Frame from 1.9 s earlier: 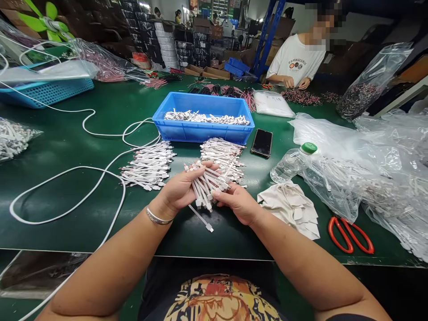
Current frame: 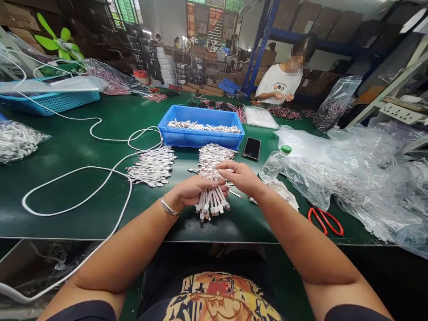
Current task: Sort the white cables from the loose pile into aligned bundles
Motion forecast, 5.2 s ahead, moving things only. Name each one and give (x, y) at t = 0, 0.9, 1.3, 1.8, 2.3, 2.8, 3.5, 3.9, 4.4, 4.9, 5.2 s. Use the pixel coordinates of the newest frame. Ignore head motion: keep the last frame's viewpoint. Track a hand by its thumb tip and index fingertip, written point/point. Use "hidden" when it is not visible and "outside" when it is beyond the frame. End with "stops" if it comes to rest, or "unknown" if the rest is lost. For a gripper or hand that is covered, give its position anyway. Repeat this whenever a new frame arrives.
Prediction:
bundle of short white cables: (212, 198) (210, 195) (210, 197) (211, 197) (210, 198) (209, 194) (234, 235) (228, 229) (227, 238) (232, 246) (231, 246)
left hand: (219, 183)/(225, 181) (220, 185)/(225, 184) (221, 186)/(225, 186) (222, 187)/(225, 186) (222, 187)/(226, 186) (219, 183)/(223, 182) (243, 261)/(260, 250) (237, 305)/(259, 243) (205, 252)/(207, 268) (227, 249)/(226, 267) (225, 250)/(224, 266)
right hand: (219, 170)/(217, 170) (220, 170)/(220, 176) (219, 173)/(220, 178) (218, 173)/(220, 179) (221, 172)/(218, 176) (228, 166)/(224, 172) (258, 241)/(225, 242) (223, 256)/(213, 246) (218, 252)/(210, 256) (224, 261)/(217, 268) (224, 261)/(213, 263)

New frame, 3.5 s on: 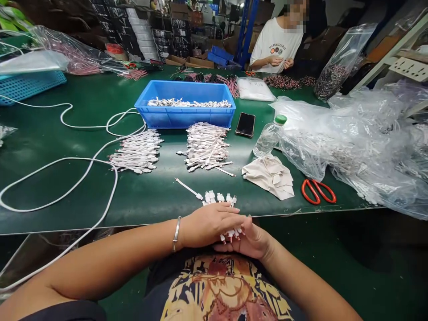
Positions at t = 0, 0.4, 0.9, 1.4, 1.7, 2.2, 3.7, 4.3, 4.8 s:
bundle of short white cables: (224, 214) (218, 209) (218, 218) (223, 224) (222, 224) (223, 224) (223, 226) (224, 226) (219, 226)
left hand: (234, 236)/(250, 225) (227, 276)/(248, 219) (196, 232)/(199, 246) (217, 227)/(217, 243) (216, 229)/(216, 242) (218, 226)/(218, 240) (226, 228)/(225, 233) (224, 225)/(223, 239) (205, 219)/(218, 231)
right hand: (247, 218)/(216, 221) (214, 234)/(204, 226) (208, 231)/(202, 235) (215, 238)/(209, 245) (214, 238)/(206, 240) (218, 235)/(209, 246) (218, 248)/(212, 253) (220, 248)/(208, 248) (216, 244)/(206, 243)

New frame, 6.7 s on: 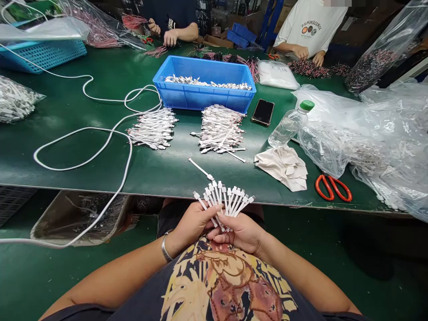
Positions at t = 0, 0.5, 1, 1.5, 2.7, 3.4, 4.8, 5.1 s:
left hand: (223, 206)/(222, 214) (221, 205)/(218, 215) (222, 208)/(218, 218) (222, 209)/(221, 219) (222, 213)/(225, 218) (222, 214)/(214, 230) (226, 213)/(222, 229) (226, 213)/(222, 231)
right hand: (218, 215)/(209, 216) (216, 218)/(210, 215) (215, 219)/(208, 218) (215, 220)/(208, 218) (216, 219)/(207, 222) (216, 218)/(212, 231) (211, 225)/(208, 239) (211, 226)/(208, 239)

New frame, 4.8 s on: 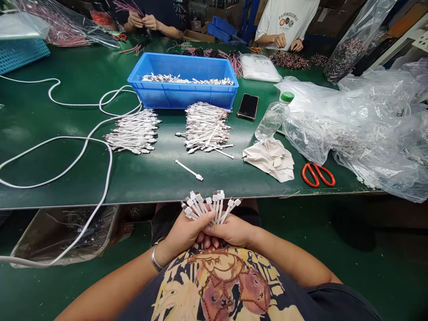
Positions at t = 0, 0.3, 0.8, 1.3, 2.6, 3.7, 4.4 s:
left hand: (216, 213)/(214, 229) (216, 212)/(214, 231) (215, 211)/(211, 232) (213, 211)/(216, 222) (204, 207)/(201, 230) (208, 211)/(205, 226) (209, 209)/(213, 207)
right hand: (201, 227)/(200, 241) (202, 227)/(201, 241) (202, 226)/(202, 239) (201, 222)/(201, 238) (206, 217)/(202, 230) (203, 220)/(200, 234) (202, 222)/(200, 232)

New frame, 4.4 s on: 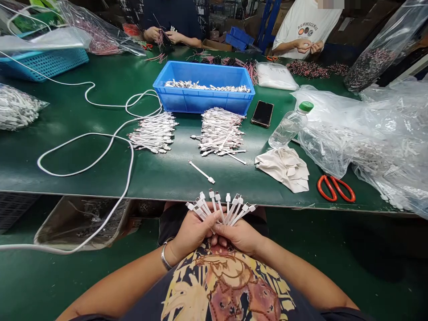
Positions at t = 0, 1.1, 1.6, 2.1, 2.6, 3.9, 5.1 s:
left hand: (221, 212)/(223, 210) (220, 208)/(224, 216) (228, 210)/(227, 222) (231, 213)/(229, 228) (230, 213)/(230, 226) (234, 215)/(229, 233) (227, 213)/(225, 236)
right hand: (213, 223)/(211, 233) (216, 222)/(203, 221) (215, 224)/(208, 229) (216, 227)/(211, 230) (214, 225)/(213, 231) (212, 227)/(212, 233) (210, 228)/(209, 242)

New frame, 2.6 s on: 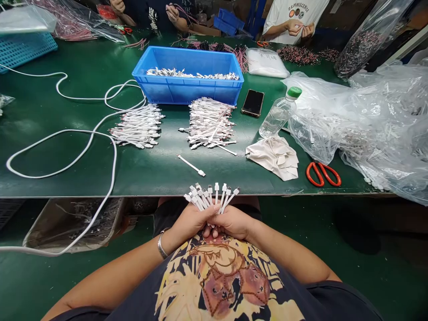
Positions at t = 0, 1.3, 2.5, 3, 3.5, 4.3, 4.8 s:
left hand: (220, 206)/(220, 218) (223, 207)/(220, 224) (217, 206)/(215, 228) (206, 203)/(207, 211) (202, 203)/(204, 217) stops
right hand: (204, 218)/(204, 224) (203, 220)/(203, 226) (200, 221)/(200, 235) (203, 213)/(201, 223) stops

